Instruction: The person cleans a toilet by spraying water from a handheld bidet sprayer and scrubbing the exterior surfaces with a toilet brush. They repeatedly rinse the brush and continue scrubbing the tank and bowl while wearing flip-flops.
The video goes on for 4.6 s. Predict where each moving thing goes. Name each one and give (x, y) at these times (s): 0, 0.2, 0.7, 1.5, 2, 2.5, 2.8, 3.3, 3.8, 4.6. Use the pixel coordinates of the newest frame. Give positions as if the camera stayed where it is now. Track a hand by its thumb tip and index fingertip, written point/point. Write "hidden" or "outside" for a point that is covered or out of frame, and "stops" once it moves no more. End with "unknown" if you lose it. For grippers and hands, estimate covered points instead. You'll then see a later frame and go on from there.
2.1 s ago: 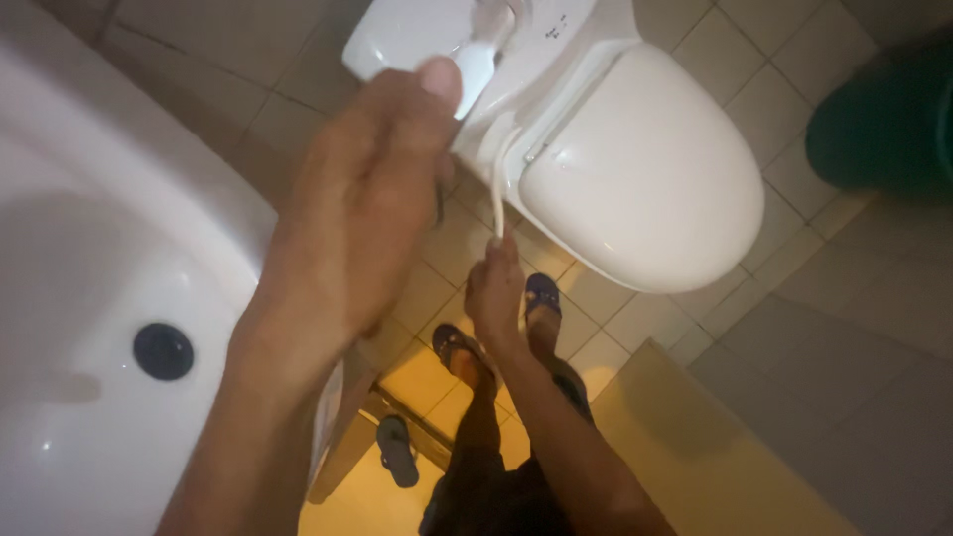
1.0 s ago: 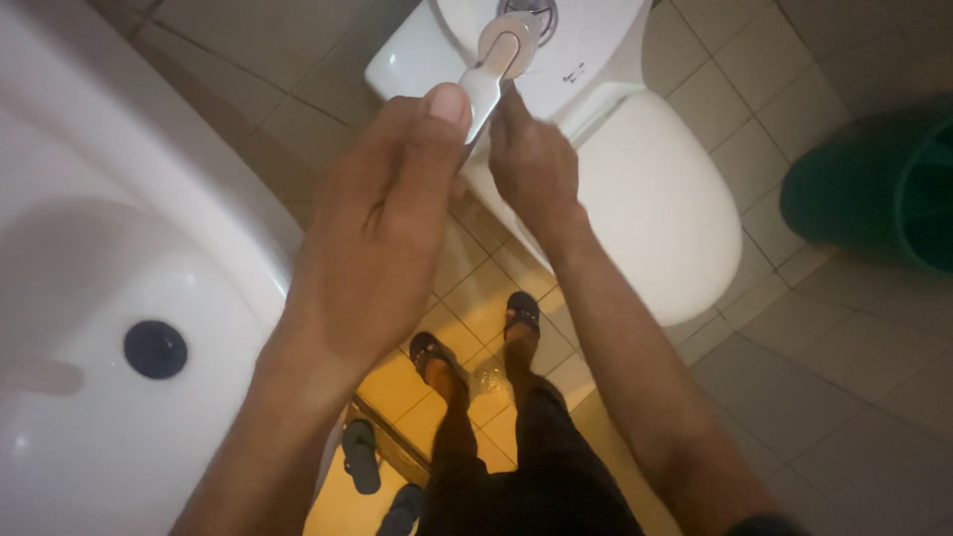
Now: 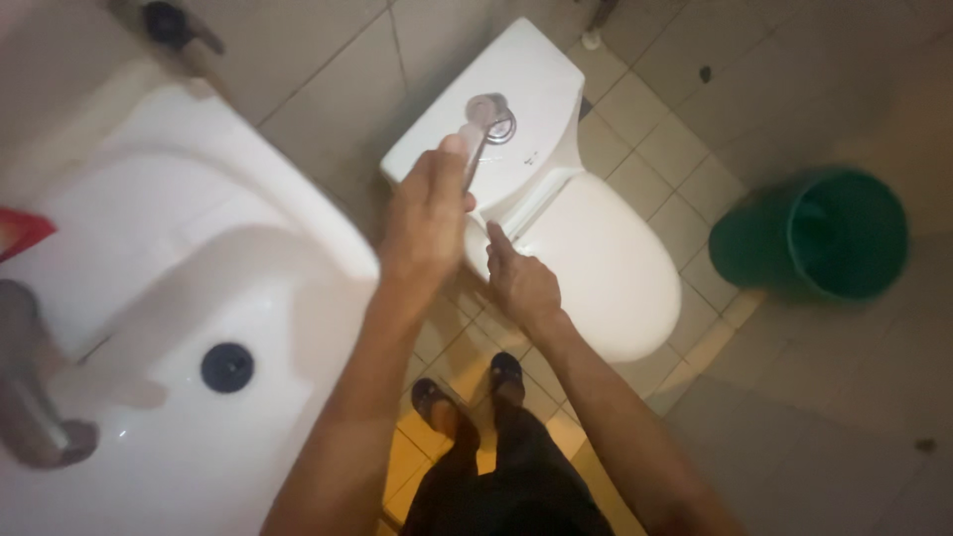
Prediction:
chrome bidet sprayer: (475, 134) (473, 145) (475, 180) (500, 179) (488, 194) (480, 208) (484, 222) (485, 197) (492, 189) (511, 159)
white scrub brush: (481, 223) (474, 224) (444, 185) (522, 67) (460, 158) (429, 188) (437, 182) (454, 163) (465, 144) (565, 13)
left hand: (446, 134)/(466, 167) (443, 143)/(465, 178) (443, 191)/(465, 198) (471, 191)/(482, 220) (469, 210)/(475, 239) (456, 226)/(453, 241) (459, 244)/(457, 256) (456, 210)/(465, 215) (467, 209)/(475, 221) (484, 173)/(488, 188)
right hand: (490, 253)/(493, 221) (481, 253)/(489, 220) (480, 247)/(478, 209) (536, 94)/(538, 75) (476, 205)/(487, 197) (463, 255)/(470, 235) (462, 245)/(470, 226) (472, 228)/(474, 206) (501, 180)/(502, 175) (580, 37)/(584, 25)

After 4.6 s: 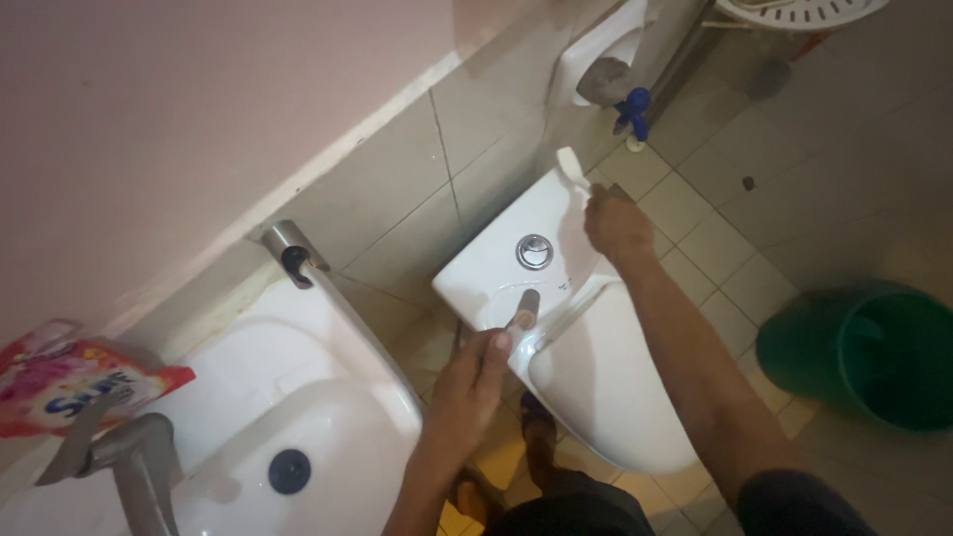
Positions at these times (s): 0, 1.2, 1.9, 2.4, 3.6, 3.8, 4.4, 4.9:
chrome bidet sprayer: (521, 322) (521, 332) (526, 328) (534, 326) (527, 335) (524, 334) (511, 329) (507, 360)
white scrub brush: (581, 182) (506, 242) (596, 194) (589, 194) (511, 229) (550, 196) (511, 242) (481, 298)
left hand: (498, 337)/(506, 336) (497, 349)/(504, 346) (506, 342)/(512, 344) (512, 342)/(518, 345) (506, 350)/(514, 353) (505, 347)/(512, 352) (506, 348)/(506, 339) (517, 387)/(500, 370)
right hand: (592, 201)/(597, 188) (527, 265)/(525, 246) (609, 219)/(612, 201) (593, 223)/(600, 208) (532, 253)/(537, 240) (563, 215)/(568, 201) (543, 292)/(536, 252) (512, 336)/(512, 313)

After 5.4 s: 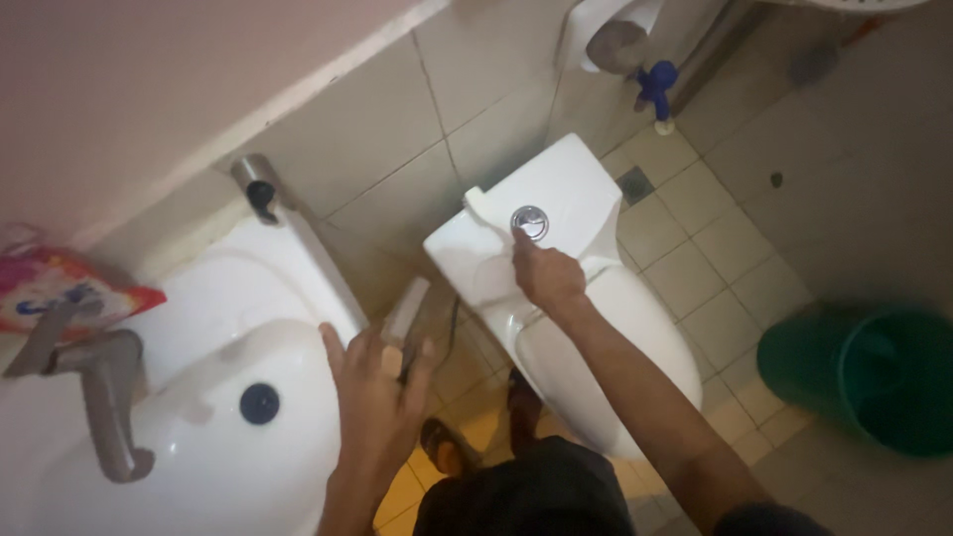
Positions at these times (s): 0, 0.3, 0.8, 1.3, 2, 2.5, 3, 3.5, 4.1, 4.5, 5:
chrome bidet sprayer: (399, 331) (395, 324) (394, 320) (397, 321) (405, 324) (413, 319) (418, 318) (421, 320) (415, 321) (413, 319) (411, 328)
white scrub brush: (496, 222) (576, 168) (549, 181) (445, 256) (557, 175) (583, 194) (562, 219) (596, 171) (456, 239) (463, 269) (493, 283)
left hand: (426, 344)/(412, 325) (429, 337)/(411, 302) (428, 337)/(412, 332) (423, 337)/(411, 351) (423, 341)/(399, 334) (430, 340)/(415, 337) (433, 341)/(416, 342) (431, 346)/(415, 335) (427, 338)/(412, 335) (427, 340)/(407, 339) (422, 349)/(411, 349)
right hand: (518, 253)/(519, 227) (583, 197)/(588, 178) (559, 213)/(565, 193) (464, 288)/(465, 258) (568, 210)/(577, 187) (591, 230)/(597, 208) (575, 257)/(580, 233) (604, 202)/(611, 180) (472, 273)/(474, 247) (482, 305)/(483, 277) (516, 320)/(517, 291)

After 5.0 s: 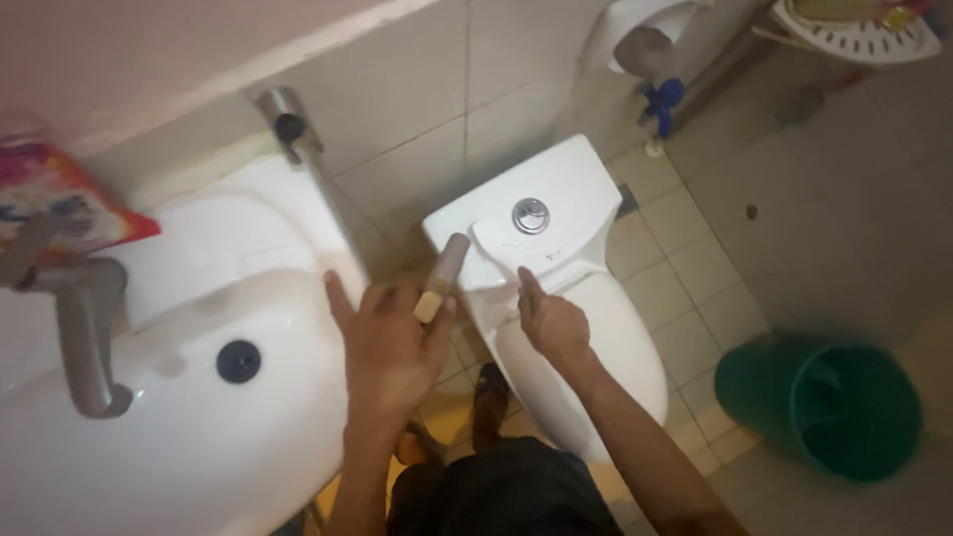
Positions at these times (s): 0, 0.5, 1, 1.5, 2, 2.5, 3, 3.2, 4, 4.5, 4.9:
white scrub brush: (503, 258) (468, 211) (446, 263) (501, 233) (447, 238) (485, 282) (502, 257) (493, 212) (521, 269) (503, 199) (516, 253)
right hand: (522, 297)/(525, 268) (491, 260)/(493, 234) (483, 314)/(483, 284) (512, 269)/(515, 242) (473, 289)/(479, 269) (506, 320)/(508, 289) (519, 295)/(522, 266) (509, 252)/(513, 226) (534, 310)/(539, 282) (515, 239)/(519, 215) (527, 298)/(534, 269)

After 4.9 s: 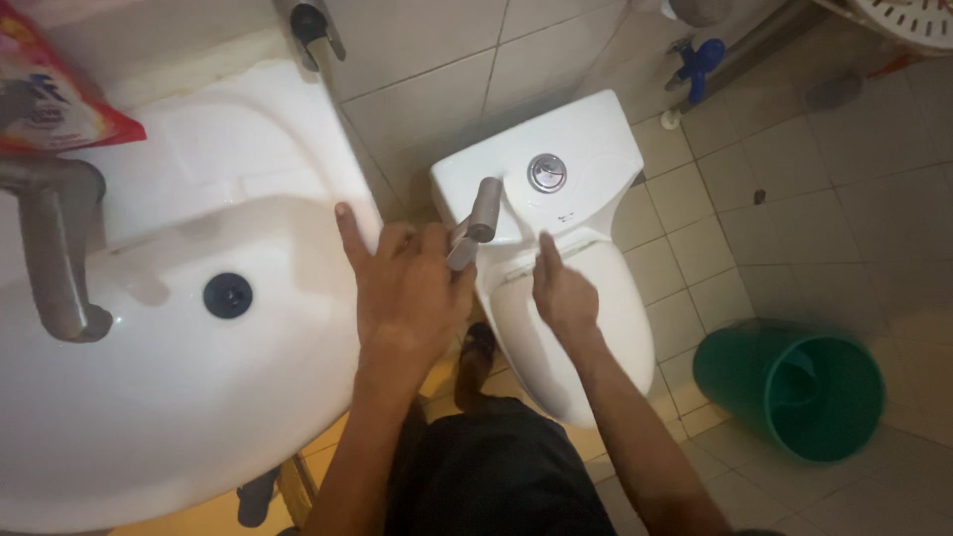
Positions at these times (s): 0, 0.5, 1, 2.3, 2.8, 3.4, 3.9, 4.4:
white scrub brush: (529, 214) (514, 235) (467, 174) (467, 183) (514, 258) (502, 248) (525, 245) (575, 228)
left hand: (467, 266)/(445, 252) (470, 266)/(443, 257) (468, 267)/(442, 254) (474, 262)/(453, 246) (469, 268)/(449, 258) (451, 279)/(428, 265) (452, 282)/(427, 258) (458, 268)/(440, 259)
right hand: (536, 263)/(546, 234) (522, 280)/(529, 248) (492, 233)/(500, 193) (498, 244)/(502, 213) (528, 305)/(535, 275) (499, 288)/(513, 260) (527, 283)/(538, 260) (577, 260)/(586, 247)

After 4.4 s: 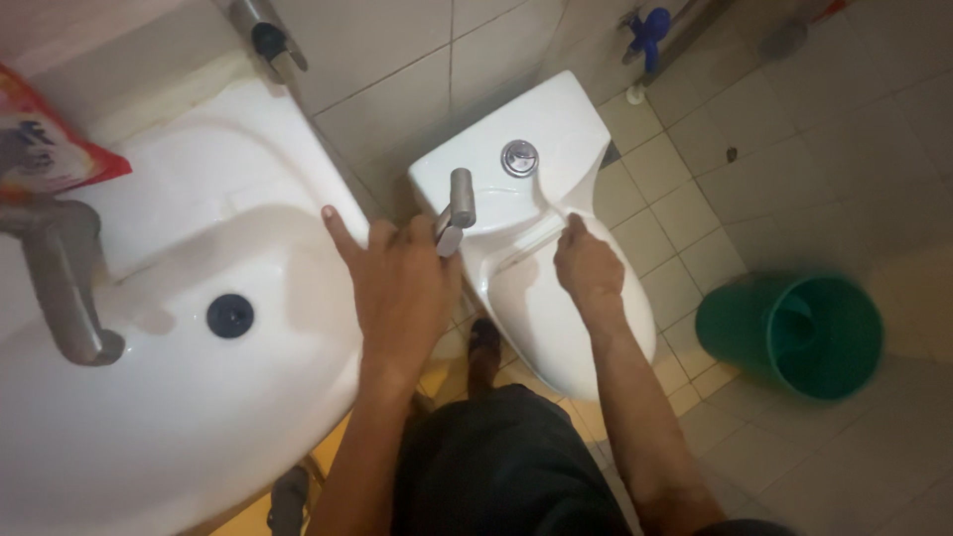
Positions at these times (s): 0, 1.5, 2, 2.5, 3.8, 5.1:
white scrub brush: (558, 203) (618, 140) (552, 103) (435, 165) (453, 162) (509, 143)
left hand: (451, 250)/(433, 244) (463, 244)/(439, 239) (470, 242)/(443, 239) (465, 237)/(440, 237) stops
right hand: (565, 233)/(572, 220) (626, 180)/(633, 158) (560, 137)/(568, 118) (470, 217)/(461, 177) (483, 216)/(475, 169) (522, 184)/(528, 155)

